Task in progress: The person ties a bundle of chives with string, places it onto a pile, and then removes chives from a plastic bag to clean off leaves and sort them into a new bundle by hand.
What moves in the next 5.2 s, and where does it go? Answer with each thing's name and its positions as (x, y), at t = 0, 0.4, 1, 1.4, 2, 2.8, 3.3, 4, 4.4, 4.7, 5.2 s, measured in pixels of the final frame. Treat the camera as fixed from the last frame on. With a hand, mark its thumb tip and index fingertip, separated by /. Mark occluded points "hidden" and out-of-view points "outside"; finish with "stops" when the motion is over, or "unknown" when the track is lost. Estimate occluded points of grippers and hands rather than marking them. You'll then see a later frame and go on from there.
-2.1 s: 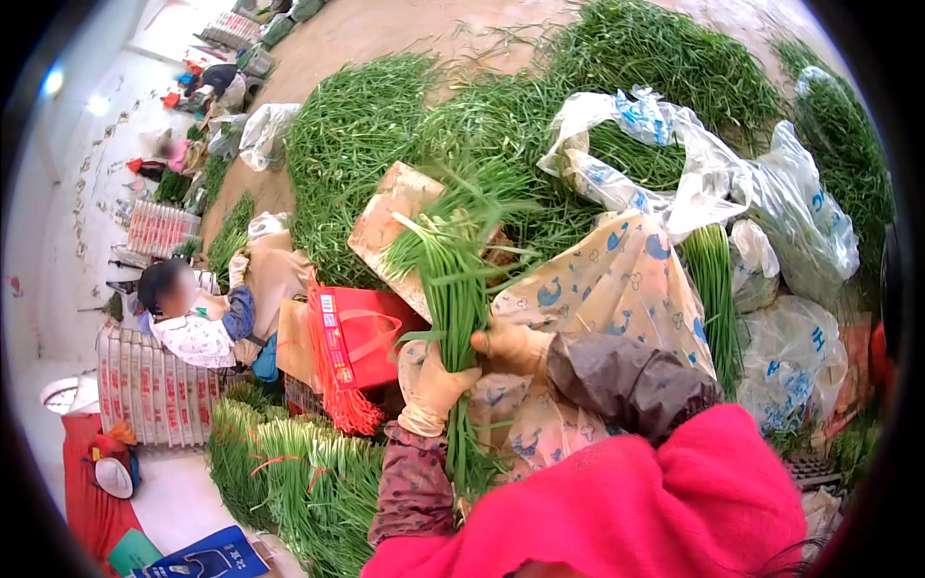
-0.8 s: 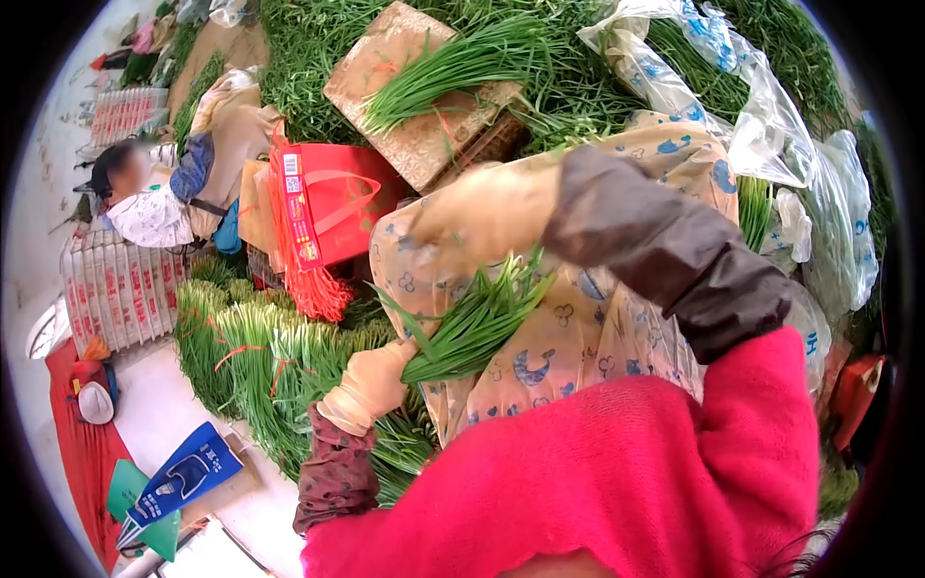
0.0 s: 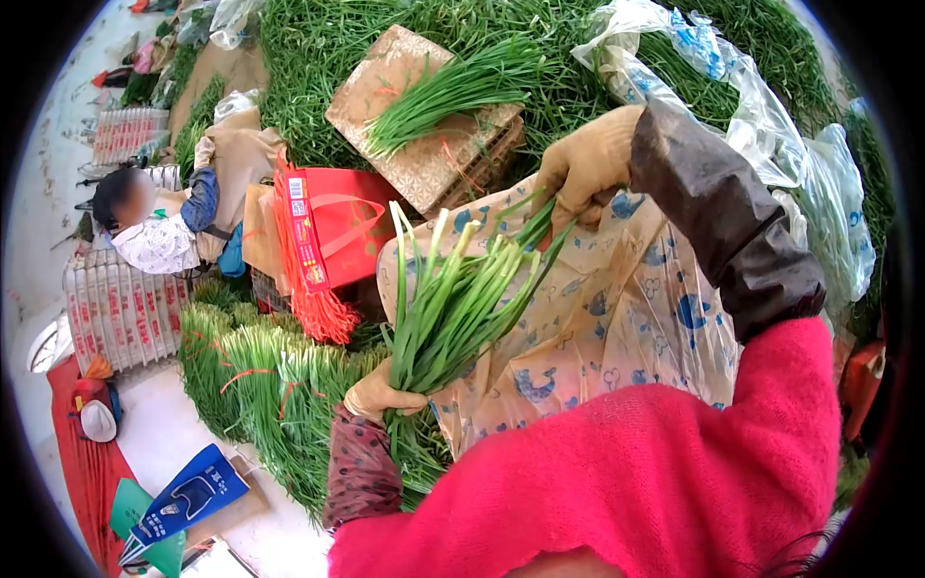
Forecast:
bunch of green chives: (441, 318) (399, 321) (418, 313) (430, 315) (446, 296) (469, 310) (455, 288) (498, 296) (500, 267) (519, 292) (519, 292)
left hand: (426, 404)/(435, 372) (410, 409)/(431, 383) (423, 401)/(447, 365) (432, 409)/(458, 356) (444, 388)/(480, 350) (473, 402)/(496, 355) (478, 390)/(491, 328) (437, 368)/(420, 323) (539, 299)/(473, 241) (542, 327)/(540, 278) (544, 323)/(537, 266)
right hand: (557, 226)/(544, 232) (598, 139)/(580, 103) (511, 201)/(498, 194) (567, 148)/(524, 120) (519, 157)/(495, 151) (461, 166)/(448, 150) (530, 272)/(465, 241) (523, 236)/(458, 209) (487, 237)/(476, 225) (519, 187)/(518, 191) (528, 269)/(521, 169)

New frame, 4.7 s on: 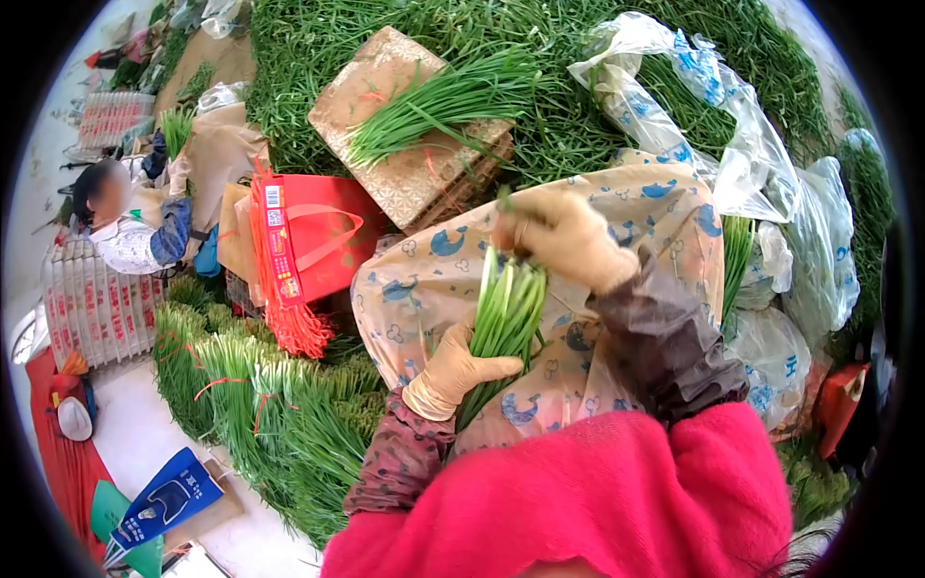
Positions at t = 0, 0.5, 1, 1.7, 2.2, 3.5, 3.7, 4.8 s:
bunch of green chives: (500, 329) (501, 330) (492, 342) (381, 280) (555, 80) (402, 109) (409, 111) (446, 100)
left hand: (522, 367)/(522, 315) (524, 362)/(519, 300) (517, 358)/(495, 276) (412, 277)/(390, 239) (440, 147)/(425, 146) (473, 194)/(481, 159) (445, 198)/(450, 174) (406, 159)/(386, 95)
right hand: (507, 220)/(505, 222) (512, 311)/(510, 201) (503, 288)/(500, 273) (422, 366)/(401, 209) (551, 98)/(559, 49) (399, 113)/(368, 99) (405, 123)/(372, 101) (505, 91)/(498, 53)

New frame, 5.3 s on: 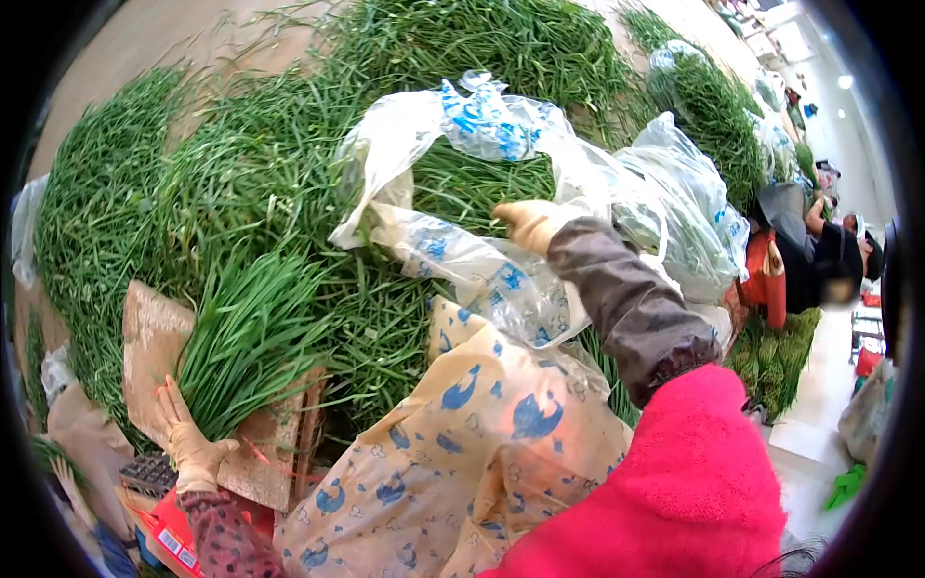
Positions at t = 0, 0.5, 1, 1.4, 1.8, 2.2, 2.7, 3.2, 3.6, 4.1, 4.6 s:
bunch of green chives: hidden hidden hidden hidden hidden hidden hidden (554, 204) (572, 195) (569, 207) (492, 202)
clear plastic bag with blue print: (477, 195) (484, 204) (480, 207) (480, 208) (481, 210) (483, 215) (498, 204) stops
left hand: (234, 444)/(162, 375) (513, 289)/(520, 224) (509, 316)/(526, 304) (510, 319)/(521, 306) (507, 303)/(518, 273) (512, 253)/(517, 217) (564, 225)/(567, 179) (577, 241)/(582, 180) (568, 206)/(566, 168) (573, 222)/(584, 164) (511, 206)/(493, 170)
right hand: (510, 229)/(499, 217) (567, 178)/(568, 170) (578, 210)/(571, 178) (572, 222)/(561, 182) (574, 226)/(563, 183) (579, 220)/(566, 194) (587, 220)/(580, 198) (597, 222)/(590, 202) (601, 233)/(606, 172) (579, 201)/(577, 183) (576, 218)/(577, 199)

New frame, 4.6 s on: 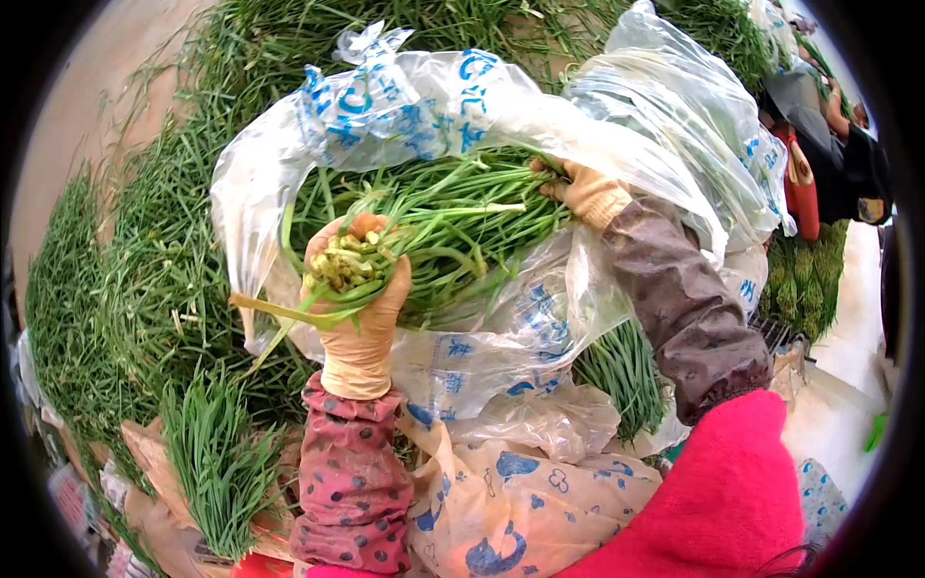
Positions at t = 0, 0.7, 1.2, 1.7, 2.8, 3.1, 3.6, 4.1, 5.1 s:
bunch of green chives: (369, 267) (384, 258) (429, 263) (448, 274) (374, 312) (371, 361) (315, 399) hidden outside
left hand: (405, 256)/(352, 216) (430, 266)/(368, 181) (454, 272)/(437, 221) (465, 274)/(455, 233) (433, 346)/(342, 226) (428, 407)/(317, 289) outside/(291, 548) outside outside
right hand: (542, 192)/(538, 162) (400, 306)/(400, 156) (491, 177)/(505, 153) (494, 210)/(488, 196) (387, 365)/(342, 235) (373, 367)/(345, 335) (305, 458)/(251, 362) unknown

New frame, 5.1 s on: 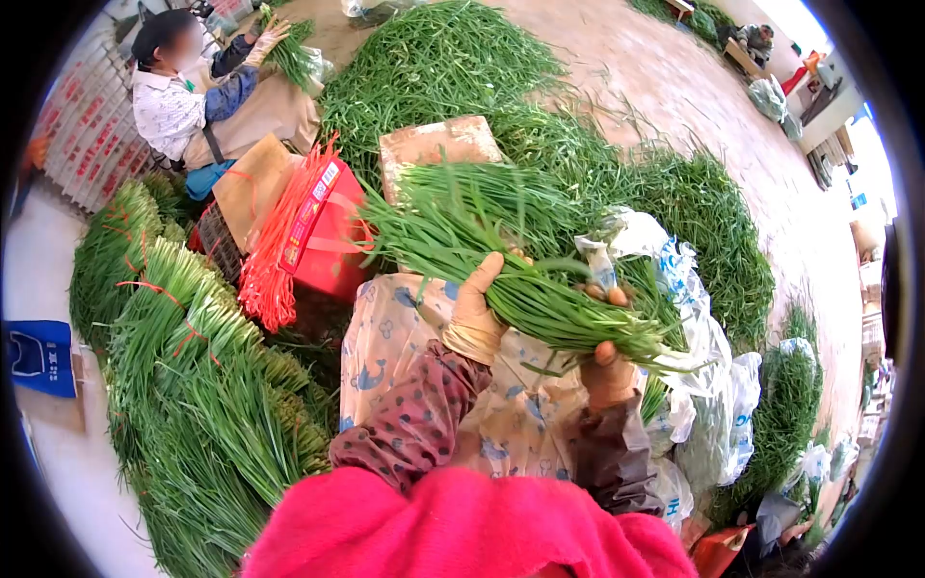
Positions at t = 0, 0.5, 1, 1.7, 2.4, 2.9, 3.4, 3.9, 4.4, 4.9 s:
bunch of green chives: (528, 289) (506, 149) (448, 151) (459, 162) (494, 332) (467, 293) (469, 355) (438, 385) (420, 403) (433, 383)
left hand: (492, 254)/(513, 252) (550, 215)/(536, 181) (425, 165)/(443, 160) (455, 215)/(427, 176) (475, 294)/(514, 289) (466, 314)/(487, 307) (449, 419)/(466, 385) (414, 452)/(425, 397) (393, 467)/(408, 411) (387, 430)/(396, 365)
right hand: (618, 345)/(624, 295) (545, 236)/(542, 153) (439, 179)/(441, 147) (454, 168)/(452, 147) (470, 384)/(465, 367) (505, 364)/(477, 334) (549, 259)/(531, 257) (646, 266)/(640, 258) (651, 258)/(642, 250) (465, 384)/(426, 340)

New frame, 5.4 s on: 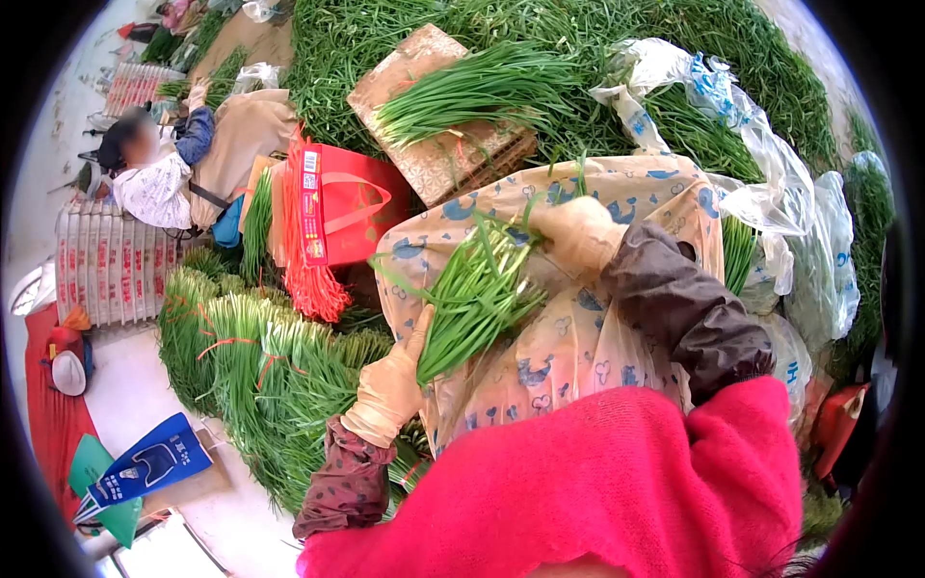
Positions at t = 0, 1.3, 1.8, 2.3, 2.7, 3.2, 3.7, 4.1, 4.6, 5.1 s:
bunch of green chives: (465, 311) (463, 319) (459, 321) (471, 315) (463, 314) (468, 336) (458, 307) (439, 306) (434, 305) (417, 310)
left hand: (417, 381)/(425, 307) (411, 365)/(435, 315) (413, 360)/(430, 310) (421, 357)/(436, 302) (414, 362)/(432, 315) (416, 367)/(422, 312) (434, 367)/(412, 308) (435, 382)/(421, 325) (437, 375)/(437, 338) (420, 392)/(439, 353)
right hand: (548, 245)/(537, 230) (581, 179)/(597, 166) (490, 283)/(502, 257) (496, 260)/(502, 246) (572, 160)/(579, 153) (440, 325)/(441, 283) (504, 245)/(497, 222) (565, 102)/(567, 91) (478, 239)/(478, 220) (521, 196)/(513, 158)

